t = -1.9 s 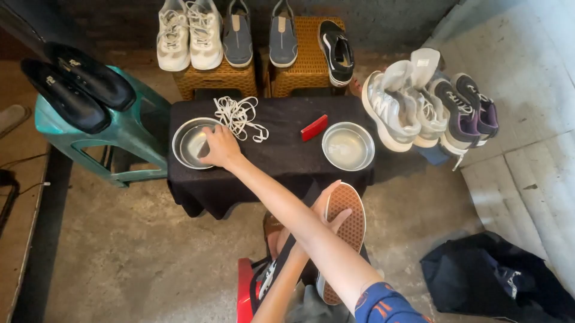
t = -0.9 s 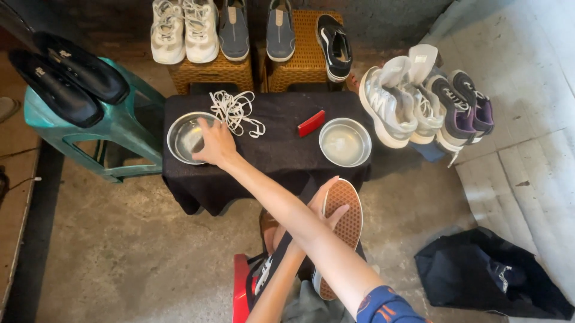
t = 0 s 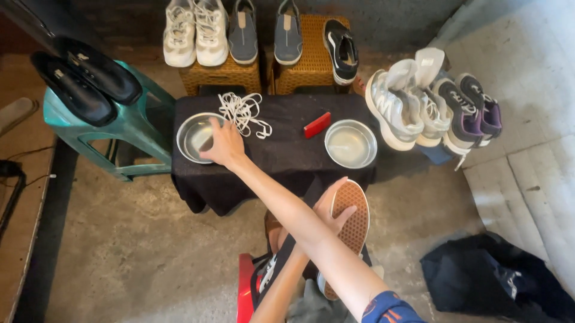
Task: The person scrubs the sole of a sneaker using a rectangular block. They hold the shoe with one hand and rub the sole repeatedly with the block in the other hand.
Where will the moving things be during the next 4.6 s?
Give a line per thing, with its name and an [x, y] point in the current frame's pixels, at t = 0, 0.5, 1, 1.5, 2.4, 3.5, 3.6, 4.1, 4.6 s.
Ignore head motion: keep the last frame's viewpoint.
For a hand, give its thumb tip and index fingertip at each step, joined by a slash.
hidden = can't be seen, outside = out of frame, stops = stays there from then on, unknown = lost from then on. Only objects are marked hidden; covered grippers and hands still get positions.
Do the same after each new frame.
black sneaker with brown waffle sole: [345, 233] [342, 240] [349, 246] [350, 251] [348, 247] stops
brown rectangular scrubbing block: [208, 142] [227, 130] [380, 196] [371, 190] [361, 189] [363, 192] [360, 198] [366, 199] [371, 196]
left hand: [356, 207]/[345, 178] [356, 197]/[344, 166] [360, 222]/[345, 180] [366, 234]/[348, 181] [364, 233]/[346, 180] [364, 237]/[350, 181] [364, 236]/[349, 181] [365, 238]/[352, 182] [358, 238]/[347, 183]
right hand: [200, 155]/[211, 120] [213, 143]/[227, 112] [363, 205]/[392, 180] [352, 200]/[381, 173] [342, 208]/[369, 168] [345, 214]/[374, 171] [346, 219]/[371, 174] [347, 219]/[377, 175] [351, 213]/[387, 174]

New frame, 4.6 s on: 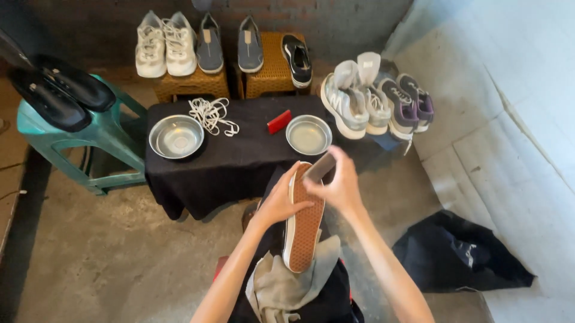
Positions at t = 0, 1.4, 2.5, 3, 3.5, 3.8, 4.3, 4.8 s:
brown rectangular scrubbing block: [320, 168] [328, 181] [335, 180] [335, 178] [334, 166] [339, 173] [331, 160] [329, 166]
left hand: [313, 207]/[300, 160] [313, 209]/[299, 161] [316, 210]/[297, 155] [316, 214]/[301, 160] [322, 215]/[310, 162] [320, 215]/[310, 164] [321, 218]/[311, 166] [317, 215]/[307, 162]
right hand: [304, 185]/[330, 147] [311, 191]/[338, 167] [316, 193]/[344, 168] [319, 192]/[348, 172] [316, 181]/[348, 157] [323, 189]/[351, 169] [313, 175]/[346, 157] [314, 184]/[344, 156]

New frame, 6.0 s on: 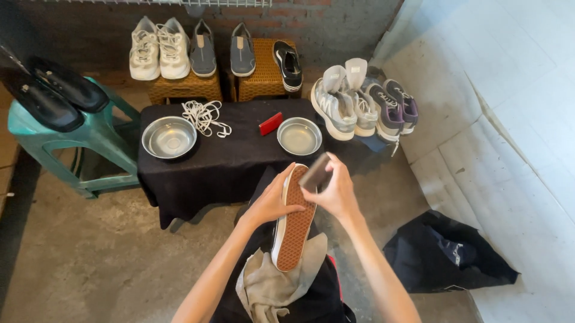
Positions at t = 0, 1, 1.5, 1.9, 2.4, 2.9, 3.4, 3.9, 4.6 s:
brown rectangular scrubbing block: [315, 173] [304, 182] [309, 176] [318, 175] [310, 182] [307, 185] [331, 184] [337, 183] [323, 184]
left hand: [306, 213]/[296, 161] [305, 212]/[295, 163] [306, 214]/[296, 163] [305, 214]/[296, 162] [306, 214]/[296, 161] [302, 211]/[295, 161] [303, 213]/[291, 161] [298, 209]/[283, 159] [297, 211]/[283, 162]
right hand: [302, 191]/[327, 170] [287, 199]/[317, 179] [292, 190]/[321, 171] [302, 188]/[330, 172] [295, 195]/[324, 178] [289, 197]/[321, 182] [311, 191]/[343, 181] [320, 186]/[352, 178] [305, 188]/[338, 179]

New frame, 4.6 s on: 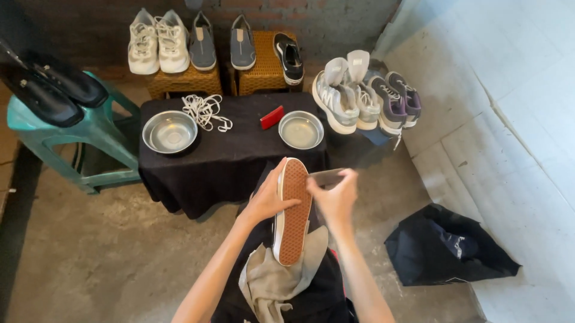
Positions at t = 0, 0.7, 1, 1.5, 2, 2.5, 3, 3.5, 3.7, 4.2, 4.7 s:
brown rectangular scrubbing block: [326, 178] [305, 180] [330, 181] [318, 178] [307, 183] [319, 182] [330, 182] [316, 189] [303, 194] [320, 185] [326, 181]
left hand: [300, 205]/[286, 156] [303, 203]/[292, 158] [306, 204]/[291, 156] [304, 205]/[291, 153] [304, 204]/[295, 155] [306, 208]/[298, 156] stops
right hand: [308, 182]/[341, 172] [284, 186]/[322, 171] [311, 183]/[346, 174] [296, 183]/[331, 171] [288, 187]/[322, 171] [302, 183]/[331, 173] [317, 183]/[340, 178] [299, 193]/[326, 177] [285, 201]/[314, 178] [303, 187]/[333, 173] [308, 187]/[339, 168]

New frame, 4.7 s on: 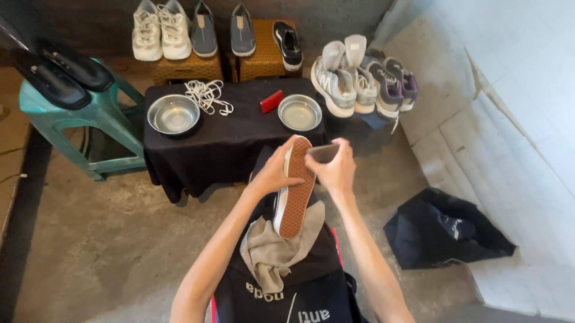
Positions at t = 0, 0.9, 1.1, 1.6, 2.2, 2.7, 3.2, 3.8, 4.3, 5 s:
brown rectangular scrubbing block: [323, 153] [311, 154] [305, 159] [306, 159] [306, 156] [313, 153] [316, 154] [322, 136] stops
right hand: [306, 159]/[335, 141] [298, 173]/[319, 136] [290, 179]/[311, 139] [291, 182]/[309, 141] [296, 182]/[304, 145] [301, 175]/[319, 134] [298, 171]/[330, 136] [302, 149]/[335, 121] [302, 147]/[331, 121] [300, 143]/[334, 126]

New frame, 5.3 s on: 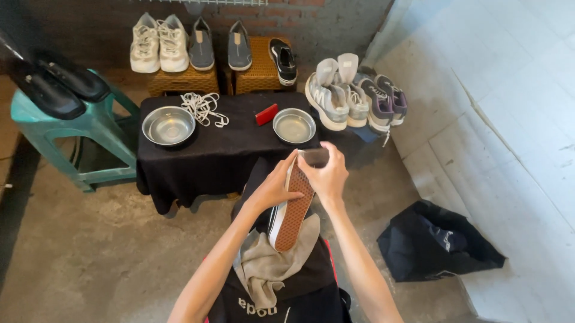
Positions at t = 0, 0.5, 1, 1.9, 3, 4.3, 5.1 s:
left hand: [303, 199]/[297, 148] [303, 199]/[297, 148] [299, 199]/[292, 148] [301, 200]/[293, 148] [296, 198]/[286, 146] stops
right hand: [298, 158]/[322, 143] [300, 151]/[318, 143] [304, 164]/[320, 159] [302, 156]/[317, 149] [306, 164]/[319, 161] [301, 158]/[317, 153] [302, 164]/[317, 154]

